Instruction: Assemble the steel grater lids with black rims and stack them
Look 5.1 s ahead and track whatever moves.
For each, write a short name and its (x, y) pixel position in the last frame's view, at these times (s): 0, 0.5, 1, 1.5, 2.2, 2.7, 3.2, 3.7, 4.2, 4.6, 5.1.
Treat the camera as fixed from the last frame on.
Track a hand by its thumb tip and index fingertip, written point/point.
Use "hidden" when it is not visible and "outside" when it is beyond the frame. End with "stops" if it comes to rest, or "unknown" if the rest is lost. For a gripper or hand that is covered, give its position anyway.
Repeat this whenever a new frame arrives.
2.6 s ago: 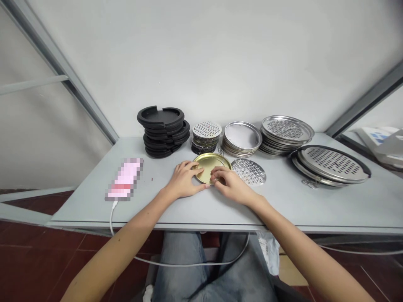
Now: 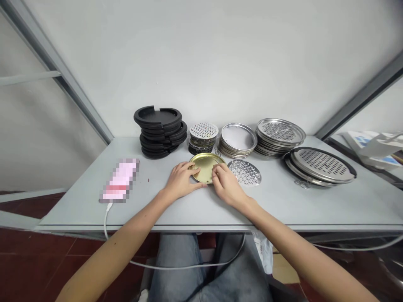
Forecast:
left hand: (205, 183)/(201, 170) (206, 184)/(201, 170) (206, 185)/(201, 170) (206, 185)/(201, 170) (206, 185)/(202, 170) (206, 185)/(201, 170) (205, 184)/(201, 170) (205, 185)/(201, 170) (204, 186)/(201, 171) (204, 182)/(199, 158) (204, 183)/(200, 162)
right hand: (210, 176)/(209, 181) (211, 182)/(205, 180) (209, 184)/(205, 183) (211, 181)/(207, 178) (237, 160)/(242, 172) (238, 159)/(242, 172) (241, 157)/(246, 164) (244, 168)/(243, 168) (243, 168)/(242, 170) (248, 169)/(246, 172) (251, 164)/(249, 165)

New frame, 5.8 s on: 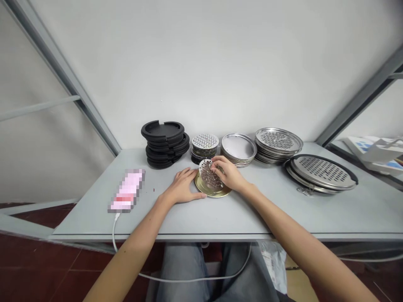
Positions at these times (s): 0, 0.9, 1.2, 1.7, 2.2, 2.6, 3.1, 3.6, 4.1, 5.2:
perforated steel grater disc: (212, 176) (215, 183) stops
right hand: (213, 168)/(211, 170) (214, 176)/(213, 180) (215, 176)/(214, 179) (216, 177)/(215, 180) (217, 176)/(216, 178) (217, 176)/(216, 178) (218, 175)/(217, 177) (219, 175)/(218, 177) (217, 175)/(217, 176) (228, 188)/(224, 176)

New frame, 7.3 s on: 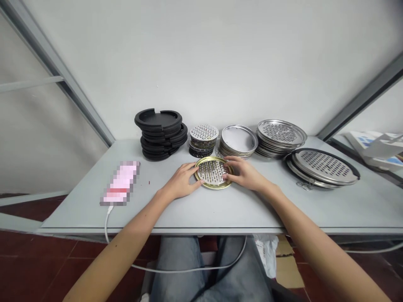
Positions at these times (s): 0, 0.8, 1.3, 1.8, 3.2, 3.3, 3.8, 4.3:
right hand: (223, 176)/(222, 167) (223, 178)/(223, 169) (222, 178)/(222, 169) (222, 177)/(221, 168) (223, 178)/(222, 169) (226, 173)/(224, 170) (229, 173)/(223, 169) (232, 173)/(227, 172)

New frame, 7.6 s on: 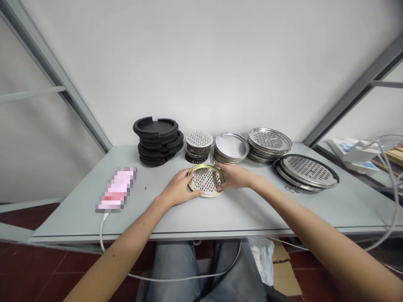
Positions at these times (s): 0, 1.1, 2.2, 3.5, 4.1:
left hand: (203, 192)/(199, 174) (204, 194)/(200, 176) (137, 171)/(121, 163) (141, 164)/(121, 161) (196, 176)/(199, 170)
right hand: (220, 190)/(213, 168) (214, 177)/(214, 175) (218, 169)/(216, 169) (222, 173)/(216, 168) (223, 171)/(212, 165)

